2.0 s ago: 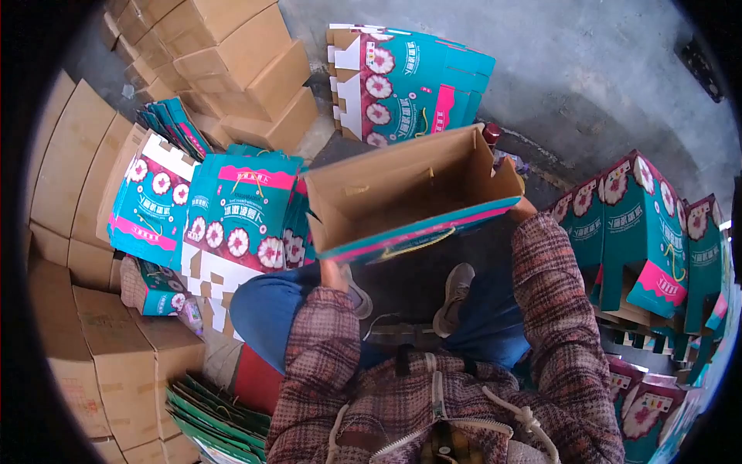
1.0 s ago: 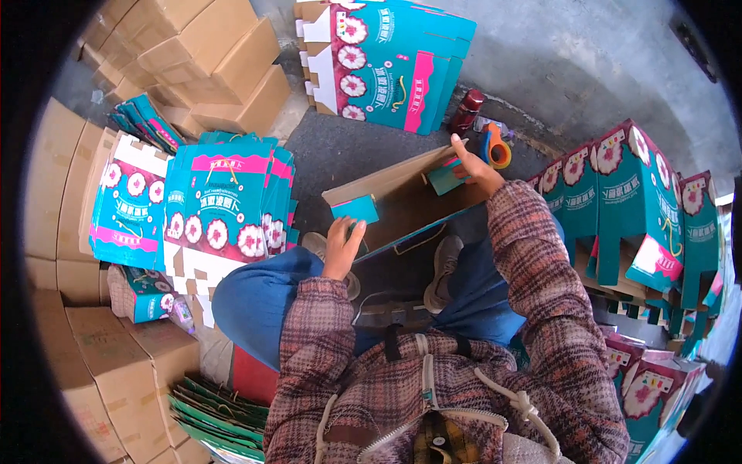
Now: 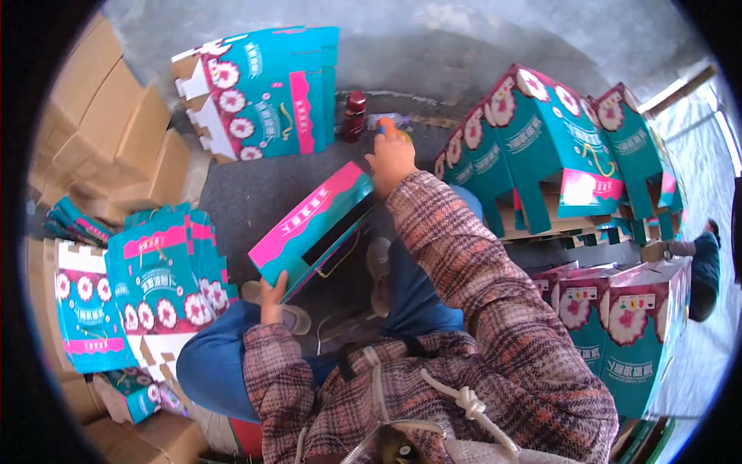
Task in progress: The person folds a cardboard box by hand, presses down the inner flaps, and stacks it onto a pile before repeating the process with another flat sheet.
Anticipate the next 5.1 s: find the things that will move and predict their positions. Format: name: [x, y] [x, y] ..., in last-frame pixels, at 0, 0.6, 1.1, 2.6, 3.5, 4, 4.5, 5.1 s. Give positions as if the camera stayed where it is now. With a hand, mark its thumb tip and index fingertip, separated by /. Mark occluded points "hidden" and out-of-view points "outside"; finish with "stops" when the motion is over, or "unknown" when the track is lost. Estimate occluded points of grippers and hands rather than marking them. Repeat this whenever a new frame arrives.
teal and pink cardboard box: [315, 230] [325, 227] [316, 205] [584, 125] stops
stack of folded teal boxes: [614, 325] [614, 325] [614, 325] [614, 325] [614, 325] [577, 335] [585, 327] [593, 329]
left hand: [283, 274]/[281, 267] [271, 271]/[277, 266] [289, 263]/[282, 256] [505, 205]/[510, 157] [413, 242]/[416, 218] [395, 242]/[401, 217] [385, 247]/[392, 224] [403, 251]/[410, 229]
right hand: [367, 163]/[377, 154] [360, 210]/[363, 174] [356, 180]/[377, 149] [551, 204]/[589, 177] [451, 332]/[447, 331] [481, 325]/[474, 323] [537, 318]/[526, 317] [532, 319]/[517, 317]

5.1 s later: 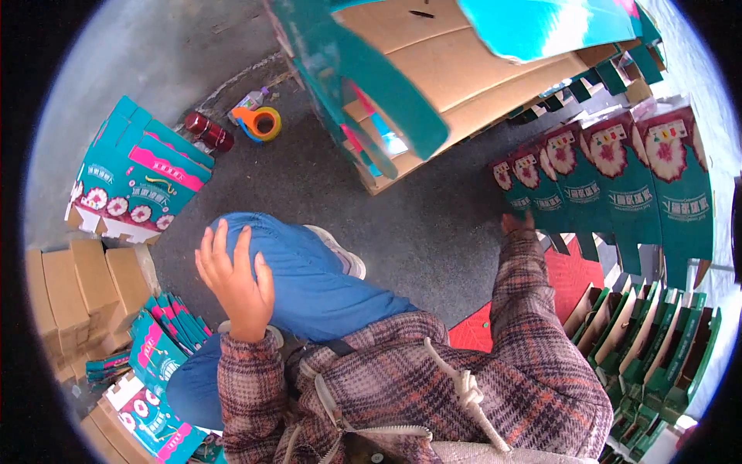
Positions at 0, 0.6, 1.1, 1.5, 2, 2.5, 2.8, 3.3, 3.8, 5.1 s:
teal and pink cardboard box: hidden hidden hidden [143, 416] [143, 416] [143, 416] [143, 416] [151, 419] [132, 407] [121, 408]
stack of folded teal boxes: [603, 186] [550, 168] stops
left hand: [253, 257]/[243, 230] [306, 273]/[283, 246] unknown
right hand: [526, 207]/[509, 212] [325, 251]/[317, 223] [232, 278]/[196, 267] [244, 262]/[213, 258] [243, 263]/[216, 261] [231, 267]/[206, 267] [225, 276]/[202, 274] [218, 263]/[197, 260] [214, 265]/[196, 263] [207, 268]/[196, 262]

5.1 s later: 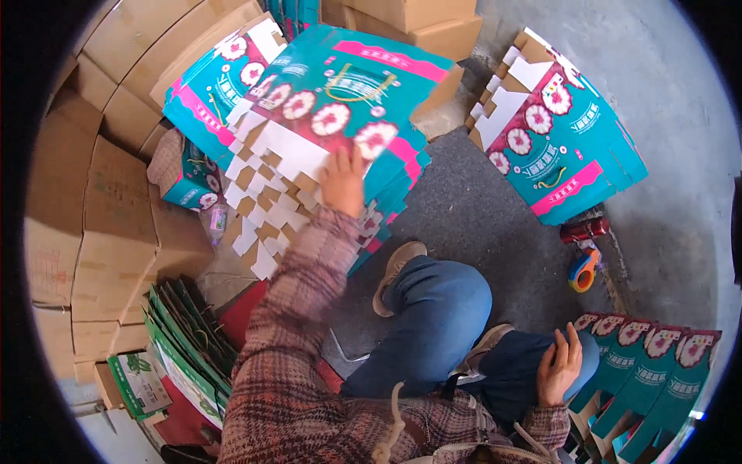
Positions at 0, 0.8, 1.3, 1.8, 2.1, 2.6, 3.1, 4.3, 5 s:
teal and pink cardboard box: [342, 110] [516, 231] [571, 286] [537, 328] [545, 334] [546, 323] [540, 303] [540, 293] [530, 293]
left hand: [356, 173]/[356, 146] [409, 262]/[411, 222] [488, 282]/[537, 276] [508, 333]/[505, 322] [514, 338]/[525, 312] [497, 324]/[523, 300] [477, 342]/[520, 329] [512, 368]/[520, 335] [475, 312]/[480, 288]
right hand: [556, 345]/[560, 332] [596, 274]/[589, 263] [664, 334]/[653, 318] [543, 331]/[554, 298] [550, 335]/[556, 313] [587, 306]/[583, 300] [595, 267]/[594, 259] [583, 270]/[588, 259] [595, 288]/[567, 285]

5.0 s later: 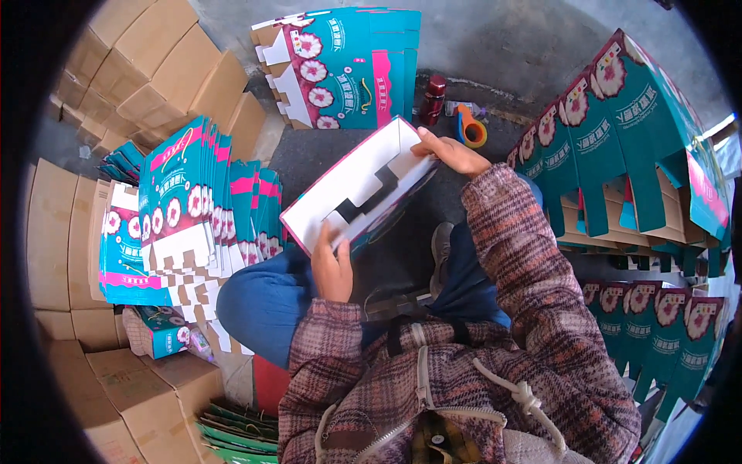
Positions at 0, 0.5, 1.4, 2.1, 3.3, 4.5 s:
teal and pink cardboard box: [362, 191] [362, 191] [366, 206] [357, 171] [383, 206] [395, 201]
left hand: [343, 243]/[328, 225] [361, 234]/[342, 215] [274, 238]/[300, 233] [278, 227]/[289, 214] [336, 224]/[333, 218] [300, 222]/[318, 223]
right hand: [420, 132]/[416, 154] [401, 199]/[387, 173] [436, 117]/[427, 136] [460, 121]/[442, 127] [427, 137]/[436, 159] [422, 170]/[421, 159]

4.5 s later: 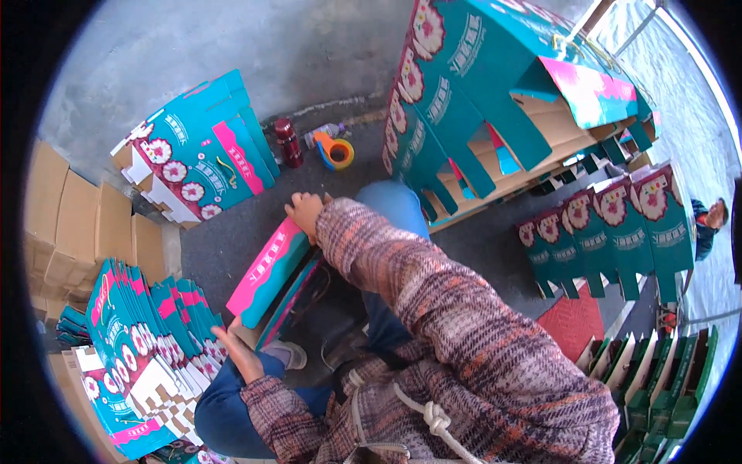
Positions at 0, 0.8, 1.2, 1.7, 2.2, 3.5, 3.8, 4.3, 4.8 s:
teal and pink cardboard box: [522, 70] [522, 70] [522, 70] [522, 70] [522, 70] [522, 70] [522, 70] [520, 112] [509, 120]
teal and pink cardboard box: [276, 278] [271, 293] [275, 291] [273, 290] [264, 290] [278, 262] [275, 262] [273, 271] [272, 270]
stack of folded teal boxes: [475, 122] [475, 122] [475, 122] [475, 122] [475, 122] [475, 122] [475, 122] [451, 159] [444, 166]
left hand: [215, 344]/[231, 334] [257, 339]/[255, 335] [241, 335]/[252, 335] [257, 330]/[254, 333] [248, 325]/[230, 327] [269, 324]/[250, 311] [268, 329]/[249, 318] [279, 346]/[264, 339] [281, 345]/[267, 338]
right hand: [283, 236]/[278, 226] [293, 276]/[303, 256] [299, 256]/[303, 217] [293, 257]/[303, 232] [265, 249]/[258, 219] [453, 243]/[447, 246] [452, 224]/[446, 236] [450, 199]/[442, 200] [443, 198]/[435, 203]

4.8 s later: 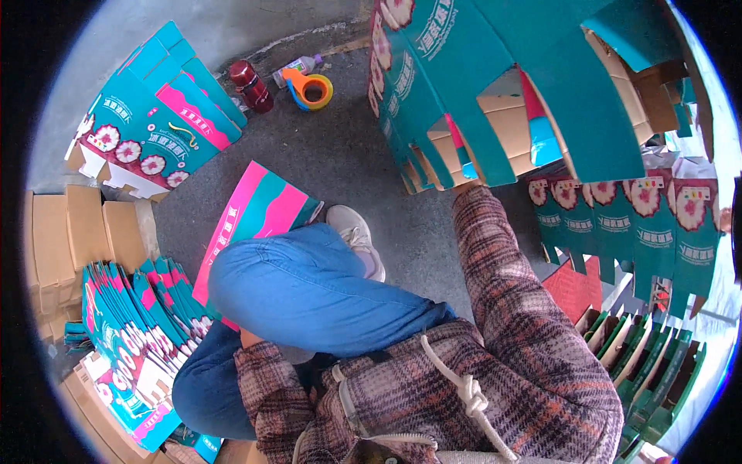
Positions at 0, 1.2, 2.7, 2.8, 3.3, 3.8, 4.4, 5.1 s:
teal and pink cardboard box: [574, 75] [645, 253] [676, 279] [679, 264] [685, 235] [689, 236] [689, 229] [689, 229]
teal and pink cardboard box: [257, 215] [262, 203] [277, 193] [263, 197] [276, 199] [256, 205] [271, 181] [401, 161]
stack of folded teal boxes: [481, 110] [543, 256] [574, 266] [575, 253] [611, 229] [613, 226] [602, 223] [602, 223]
left hand: [267, 302]/[253, 293] [240, 268]/[222, 255] [234, 250]/[221, 235] [223, 260]/[209, 245] [225, 269]/[213, 262] [219, 279]/[229, 285] [219, 261]/[222, 248] [337, 214]/[347, 223]
right hand: [469, 143]/[458, 145] [489, 298]/[483, 302] [479, 245]/[475, 242] [479, 237]/[475, 235] [533, 220]/[527, 216] [530, 198]/[522, 199] [323, 145]/[337, 128] [429, 178]/[447, 160]

